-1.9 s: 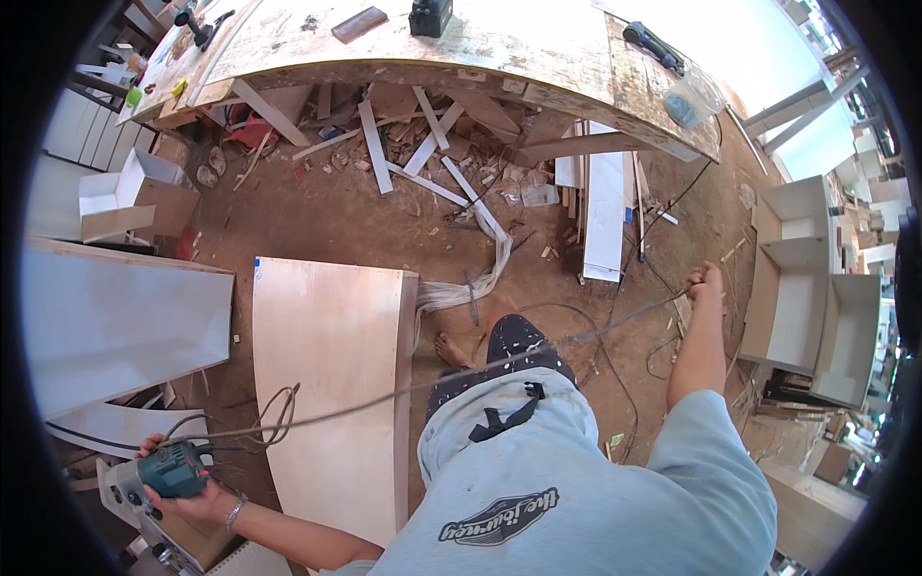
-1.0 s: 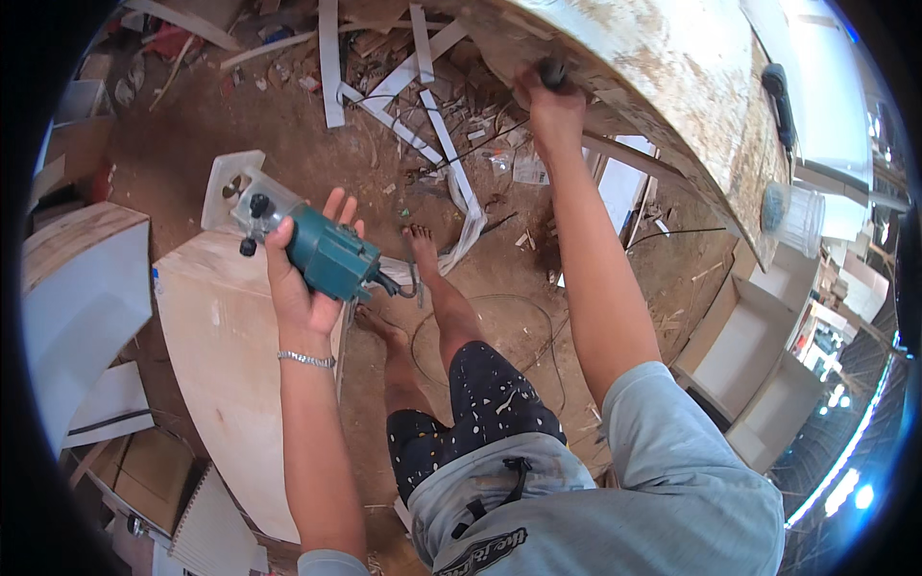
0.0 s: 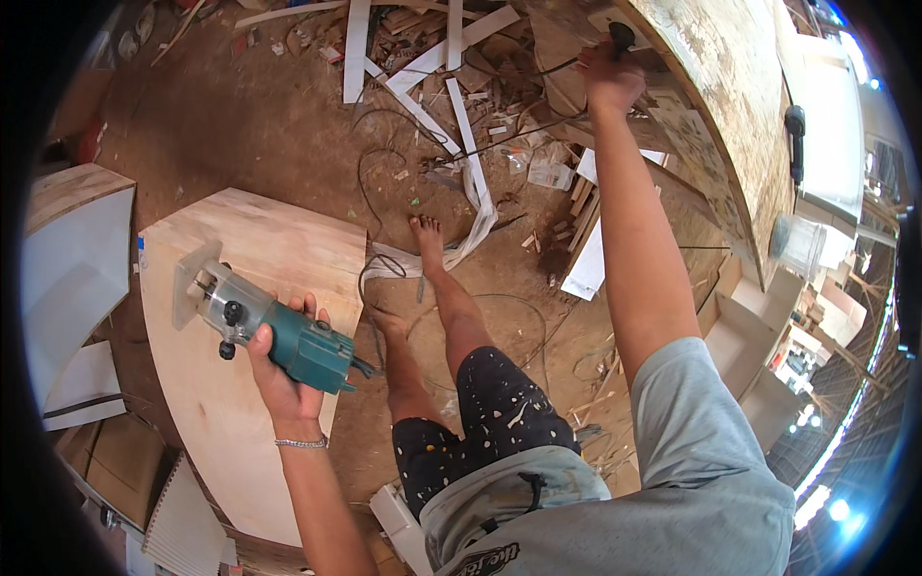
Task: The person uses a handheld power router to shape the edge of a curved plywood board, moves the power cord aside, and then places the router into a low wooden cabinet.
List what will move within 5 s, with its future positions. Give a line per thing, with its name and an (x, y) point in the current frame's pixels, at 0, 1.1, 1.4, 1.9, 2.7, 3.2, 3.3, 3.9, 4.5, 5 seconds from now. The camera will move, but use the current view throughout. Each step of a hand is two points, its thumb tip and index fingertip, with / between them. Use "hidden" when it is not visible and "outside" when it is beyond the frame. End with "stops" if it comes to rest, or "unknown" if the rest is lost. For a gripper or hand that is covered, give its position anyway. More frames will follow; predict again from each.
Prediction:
teal handheld trim router: (279, 334) outside hidden hidden hidden hidden hidden hidden (139, 538) (173, 565)
black power cord: (403, 156) (421, 487) (306, 411) (182, 342) hidden hidden hidden hidden outside outside
left hand: (262, 328)/(275, 294) outside/(205, 551) unknown
right hand: (604, 40)/(597, 47) (445, 493)/(413, 473) (484, 287)/(483, 272) (309, 141)/(331, 134) unknown

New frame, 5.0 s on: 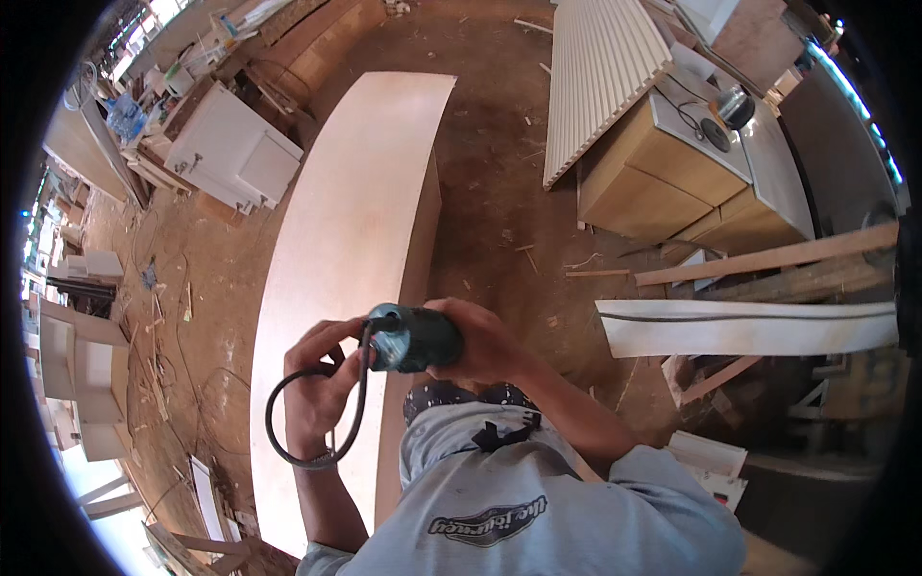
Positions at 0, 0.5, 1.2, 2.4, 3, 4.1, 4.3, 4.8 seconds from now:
teal handheld trim router: (413, 338) (453, 147) (440, 99) (437, 114) (424, 114) (379, 127) (396, 122) (389, 121)
black power cord: (295, 458) (389, 187) (460, 184) (430, 186) (429, 186) (441, 192) (443, 193) (435, 191)
left hand: (377, 353)/(364, 322) (401, 128)/(398, 133) (402, 191)/(392, 199) (412, 194)/(391, 194) (412, 193)/(391, 193) unknown
right hand: (430, 368)/(424, 314) (464, 162)/(459, 131) (441, 113)/(429, 102) (438, 126)/(429, 115) (427, 126)/(419, 118) (384, 134)/(376, 128) (400, 135)/(393, 132) (391, 134)/(387, 130)

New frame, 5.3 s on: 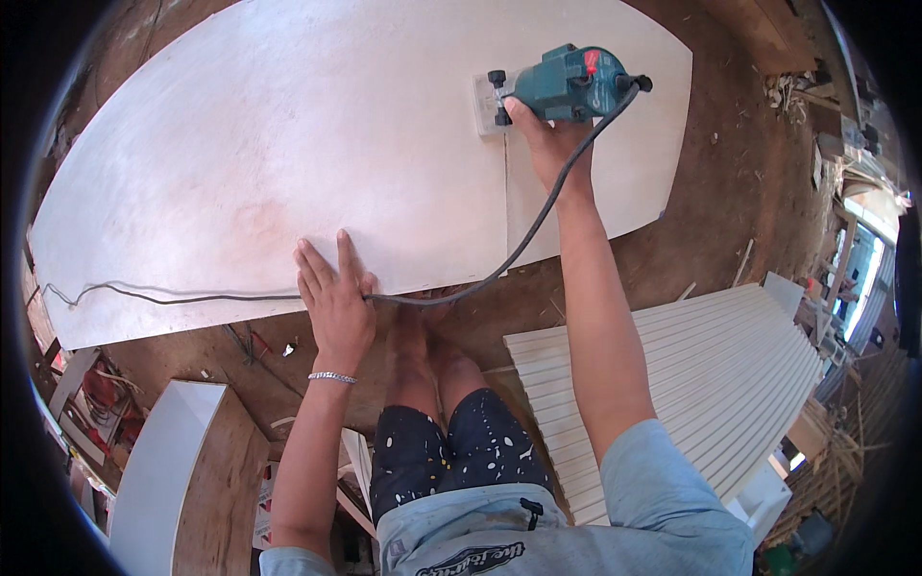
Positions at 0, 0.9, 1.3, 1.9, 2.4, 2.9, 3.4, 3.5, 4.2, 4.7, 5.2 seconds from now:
teal handheld trim router: (562, 88) outside outside outside outside outside outside outside outside outside outside
black power cord: (396, 300) (398, 143) (394, 100) outside outside outside hidden hidden hidden hidden outside
left hand: (359, 273)/(343, 230) (397, 150)/(377, 91) (390, 122)/(362, 57) (386, 193)/(338, 155) (474, 75)/(437, 36) (468, 67)/(438, 36) (462, 66)/(425, 41) (464, 67)/(427, 41) (464, 61)/(427, 35) (456, 79)/(422, 38) (469, 87)/(424, 53)
right hand: (509, 104)/(528, 88) outside outside outside outside outside outside outside outside outside outside

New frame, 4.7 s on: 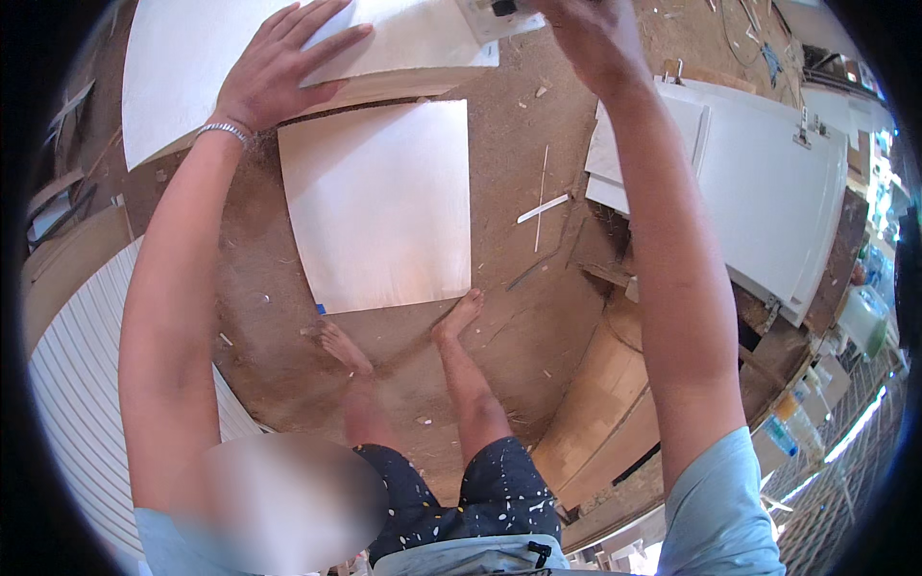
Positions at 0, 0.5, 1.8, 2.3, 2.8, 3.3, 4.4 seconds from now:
teal handheld trim router: (507, 9) outside hidden hidden hidden hidden hidden
left hand: (332, 75)/(374, 20) (324, 93)/(362, 32) (421, 86)/(371, 31) (412, 5)/(349, 37) outside unknown

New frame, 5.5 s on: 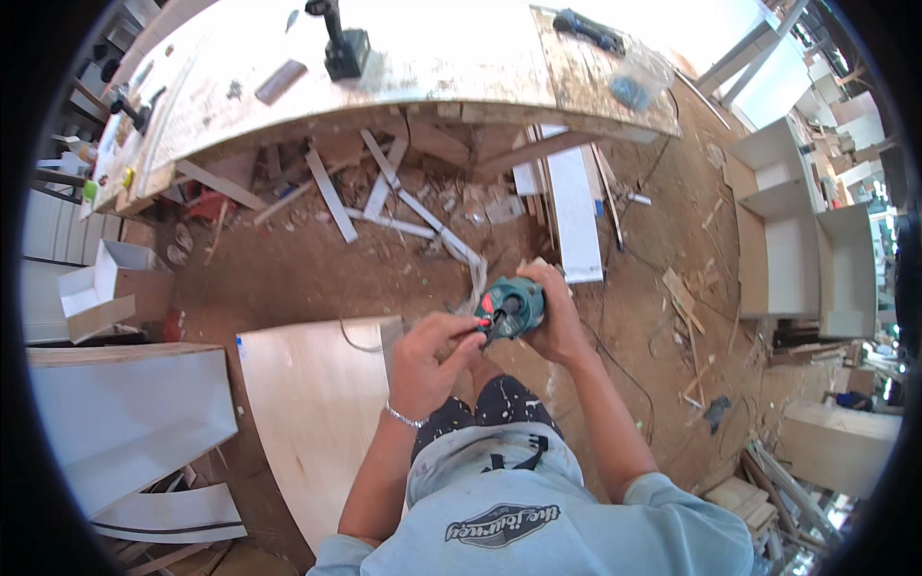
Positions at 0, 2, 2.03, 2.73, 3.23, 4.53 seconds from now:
teal handheld trim router: (511, 307) (476, 49) (474, 51) hidden hidden hidden
black power cord: (360, 346) (483, 163) (483, 163) hidden hidden hidden
left hand: (473, 343)/(471, 326) (560, 375)/(557, 374) (551, 377)/(548, 376) (598, 534)/(589, 528) outside outside
right hand: (514, 326)/(521, 276) (471, 38)/(450, 41) (464, 40)/(444, 43) (446, 433)/(436, 429) outside outside

